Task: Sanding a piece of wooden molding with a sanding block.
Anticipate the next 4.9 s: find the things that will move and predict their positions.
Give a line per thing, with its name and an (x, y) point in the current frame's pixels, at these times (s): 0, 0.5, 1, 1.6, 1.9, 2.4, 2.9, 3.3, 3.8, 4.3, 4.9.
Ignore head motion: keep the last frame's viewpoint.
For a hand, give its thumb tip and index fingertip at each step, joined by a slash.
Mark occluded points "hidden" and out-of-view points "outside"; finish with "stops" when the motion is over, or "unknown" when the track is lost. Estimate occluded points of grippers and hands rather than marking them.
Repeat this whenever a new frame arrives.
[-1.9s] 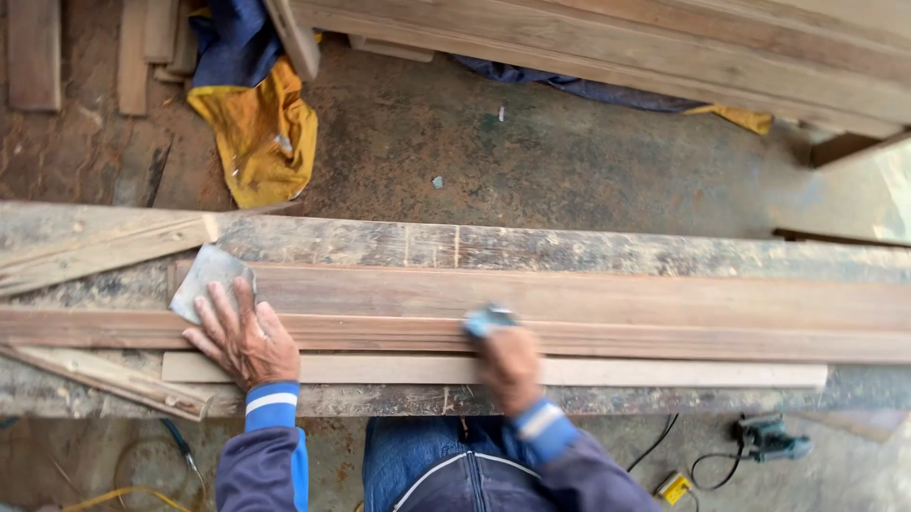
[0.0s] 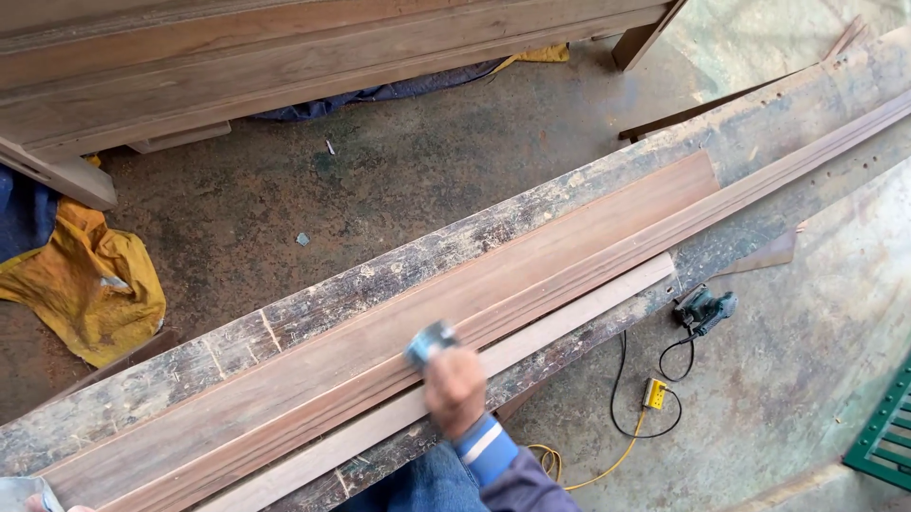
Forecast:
blue sanding block: (431, 344) (507, 298) (585, 267) (510, 320) (558, 299) (574, 276) (556, 288) (556, 288) (531, 302) (535, 295) (471, 334)
right hand: (447, 343)/(452, 359) (515, 304)/(512, 320) (564, 279)/(569, 287) (533, 337)/(512, 323) (587, 312)/(563, 301) (592, 289)/(571, 278) (570, 301)/(554, 295) (577, 296)/(559, 292) (559, 308)/(537, 303) (565, 299)/(545, 293) (501, 344)/(480, 336)

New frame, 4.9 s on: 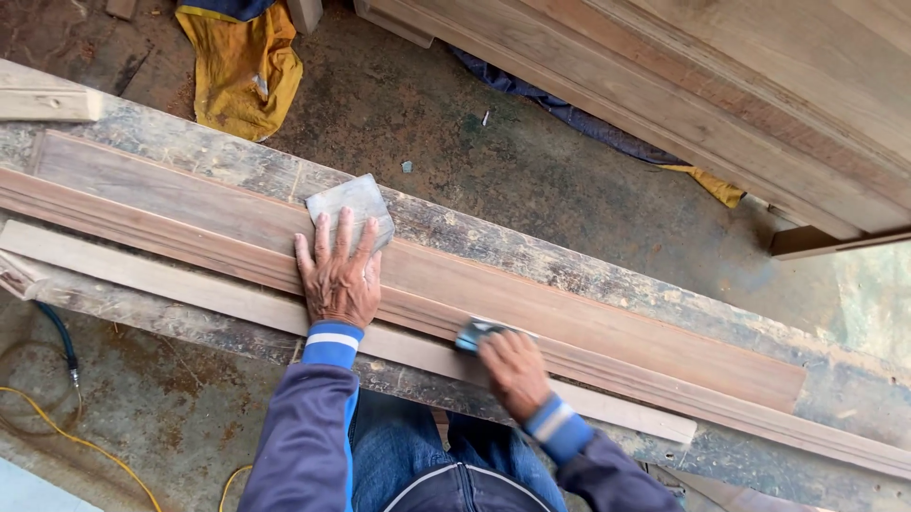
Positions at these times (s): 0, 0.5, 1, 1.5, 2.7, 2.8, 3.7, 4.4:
blue sanding block: (478, 336) (414, 315) (453, 331) (405, 319) (510, 348) (554, 353) (423, 313) (424, 316)
gray sandpaper sheet: (350, 216) (351, 217) (183, 148) stops
left hand: (378, 254)/(373, 219) (375, 255)/(369, 218) (223, 194)/(211, 153) stops
right hand: (494, 365)/(483, 343) (430, 348)/(416, 328) (461, 353)/(450, 332) (408, 336)/(397, 318) (513, 364)/(503, 350) (542, 370)/(539, 358) (425, 329)/(420, 315) (426, 329)/(421, 316)

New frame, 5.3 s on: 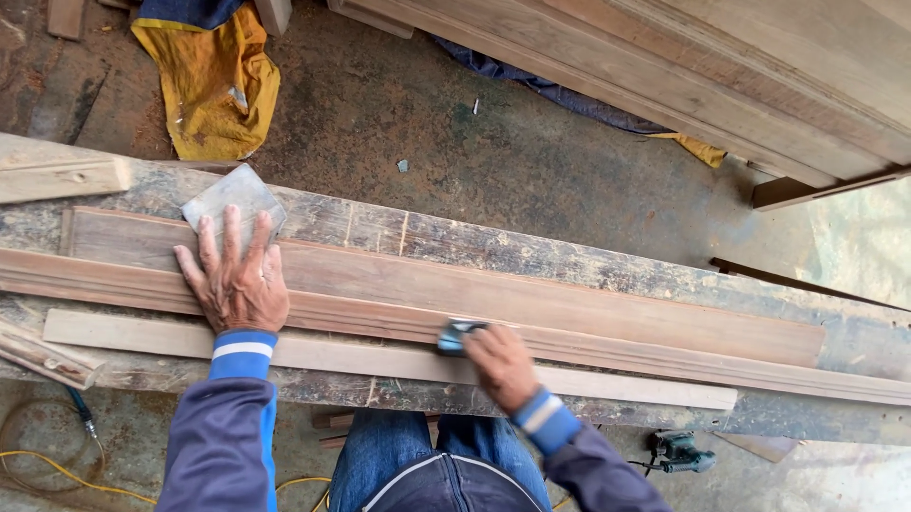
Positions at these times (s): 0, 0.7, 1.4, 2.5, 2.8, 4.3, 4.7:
blue sanding block: (460, 337) (571, 352) (634, 359) (465, 337) (335, 314) (296, 311) (342, 318)
gray sandpaper sheet: (235, 209) (234, 208) (235, 205) (228, 210) (232, 214) (154, 184) (153, 183)
left hand: (278, 251)/(268, 216) (276, 253)/(267, 218) (275, 250)/(266, 221) (272, 246)/(257, 210) (276, 250)/(257, 213) (183, 227)/(171, 190) (185, 229)/(172, 194)
right hand: (486, 354)/(470, 338) (577, 366)/(570, 352) (629, 373)/(624, 360) (466, 351)/(460, 339) (356, 342)/(343, 329) (321, 332)/(303, 313) (370, 343)/(356, 326)

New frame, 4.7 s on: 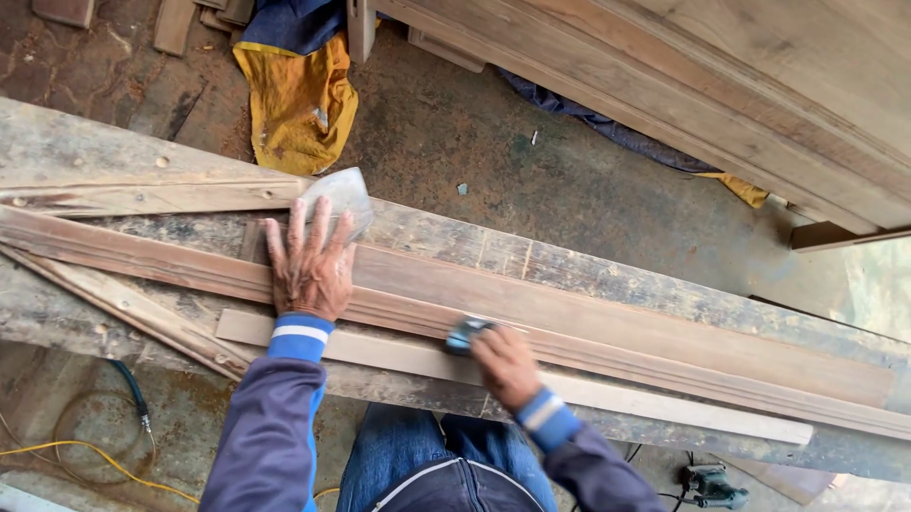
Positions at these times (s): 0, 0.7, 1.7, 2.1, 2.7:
blue sanding block: (468, 336) (515, 348) (538, 356) (644, 381) (669, 382)
left hand: (353, 248)/(348, 216) (349, 250)/(343, 223) (347, 248)/(345, 224) (346, 249)/(343, 228) (334, 252)/(336, 236)
right hand: (493, 361)/(483, 344) (535, 374)/(526, 356) (558, 384)/(547, 361) (646, 393)/(639, 377) (670, 396)/(663, 382)

